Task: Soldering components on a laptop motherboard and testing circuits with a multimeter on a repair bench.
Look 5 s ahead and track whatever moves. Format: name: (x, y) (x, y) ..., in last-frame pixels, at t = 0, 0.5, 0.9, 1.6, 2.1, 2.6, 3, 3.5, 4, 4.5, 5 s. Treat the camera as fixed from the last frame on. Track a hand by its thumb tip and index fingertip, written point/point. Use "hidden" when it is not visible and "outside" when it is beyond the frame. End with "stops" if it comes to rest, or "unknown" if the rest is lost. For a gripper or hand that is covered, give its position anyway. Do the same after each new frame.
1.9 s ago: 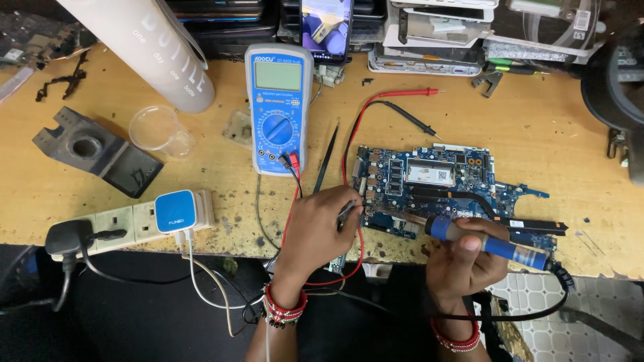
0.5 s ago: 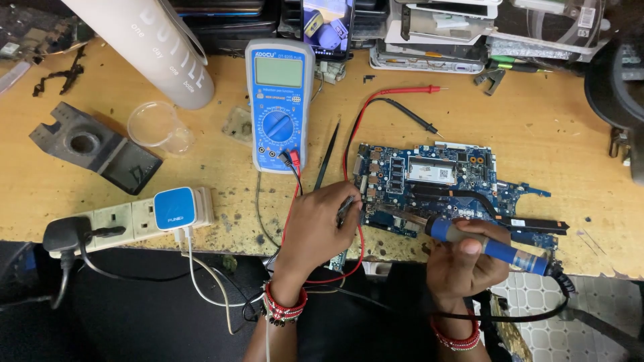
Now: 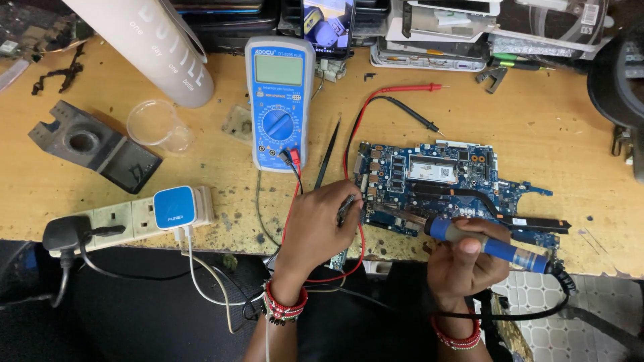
blue soldering iron: (459, 235) (459, 237) (459, 237) (459, 246) (457, 248) (471, 248) (469, 247) (466, 247) (460, 246) stops
right hand: (473, 244)/(462, 231) (475, 246)/(466, 229) (477, 247)/(468, 231) (476, 256)/(465, 244) (474, 259)/(462, 244) (490, 262)/(481, 247) (485, 257)/(477, 243) (485, 257)/(475, 242) (478, 253)/(463, 242) (479, 255)/(465, 244) (473, 252)/(461, 242)

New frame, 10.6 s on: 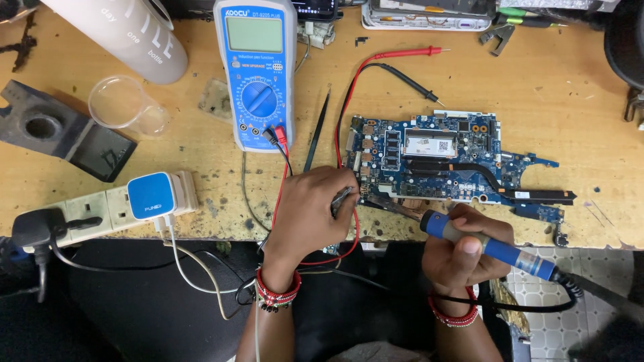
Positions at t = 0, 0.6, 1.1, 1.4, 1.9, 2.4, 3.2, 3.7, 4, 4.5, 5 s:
blue soldering iron: (457, 232) (457, 232) (457, 232) (458, 233) (457, 232) (469, 229) (404, 188) (402, 189) (406, 189) (411, 188) (414, 188)
small coil of solder wire: (341, 196) (342, 197) (341, 196) (341, 195) (330, 183) (329, 183) (344, 203) (346, 205) (345, 204) (341, 205) (335, 205)
left hand: (352, 195)/(354, 198) (352, 194)/(356, 196) (355, 194)/(358, 194) (355, 192)/(357, 193) (350, 168)/(362, 165) (354, 171)/(357, 171) (376, 195)/(377, 191) (380, 201)/(378, 199) (381, 203)/(377, 198) (377, 203)/(371, 200) (373, 196)/(375, 194)
right hand: (471, 239)/(466, 229) (469, 239)/(463, 228) (470, 240)/(463, 229) (470, 243)/(461, 229) (468, 235)/(461, 227) (486, 242)/(480, 227) (379, 204)/(383, 207) (380, 204)/(383, 208) (392, 199)/(389, 205) (396, 198)/(395, 205) (398, 198)/(399, 204)

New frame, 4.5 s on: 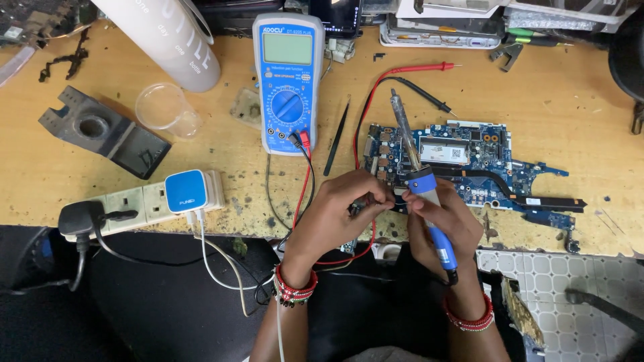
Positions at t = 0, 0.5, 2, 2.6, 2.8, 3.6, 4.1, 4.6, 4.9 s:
small coil of solder wire: (358, 206) (353, 205) (357, 208) (360, 211) (358, 209) (357, 213) (357, 211) (368, 182) (358, 179)
left hand: (392, 205)/(387, 201) (389, 197)/(392, 196) (398, 209)/(404, 195) (398, 207)/(410, 193) (393, 201)/(405, 187) (395, 206)/(400, 204) (393, 199)/(390, 203) (372, 184)/(371, 204) (363, 186)/(357, 202)

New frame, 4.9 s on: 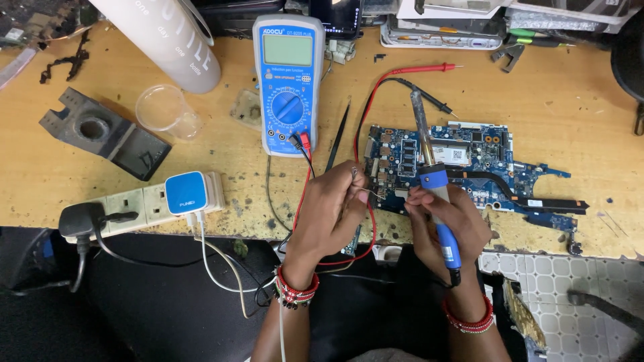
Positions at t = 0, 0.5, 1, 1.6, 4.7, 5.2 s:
blue soldering iron: (436, 187) (436, 186) (449, 192) (501, 198) (492, 213) (491, 207)
small coil of solder wire: (358, 179) (353, 173) (349, 168) (336, 160) hidden (320, 231)
left hand: (364, 185)/(358, 201) (352, 175)/(356, 197) (340, 168)/(356, 192) (337, 164)/(350, 184) unknown
right hand: (405, 201)/(417, 198) (405, 203)/(418, 198) (433, 218)/(440, 204) (501, 230)/(522, 214) (506, 240)/(523, 224) (505, 239)/(515, 218)

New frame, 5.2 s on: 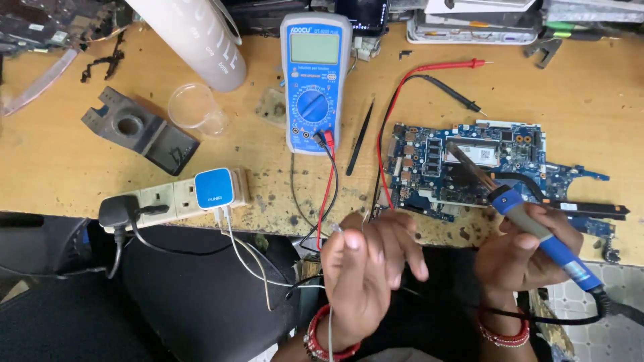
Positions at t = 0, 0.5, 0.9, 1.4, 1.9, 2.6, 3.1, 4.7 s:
blue soldering iron: (514, 209) (510, 213) (507, 213) (499, 219) (494, 221) (490, 223) (490, 223) hidden
small coil of solder wire: (339, 230) (348, 186) (359, 197) (358, 197) (349, 197) (359, 204) stops
left hand: (351, 233)/(380, 264) (361, 187)/(376, 204) (368, 192)/(377, 210) (366, 190)/(380, 192) (359, 188)/(362, 171) (369, 190)/(376, 177) (370, 190)/(377, 177) (366, 193)/(376, 194)
right hand: (529, 242)/(540, 221) (526, 242)/(533, 218) (526, 244)/(533, 220) (515, 244)/(523, 222) (519, 243)/(516, 222) stops

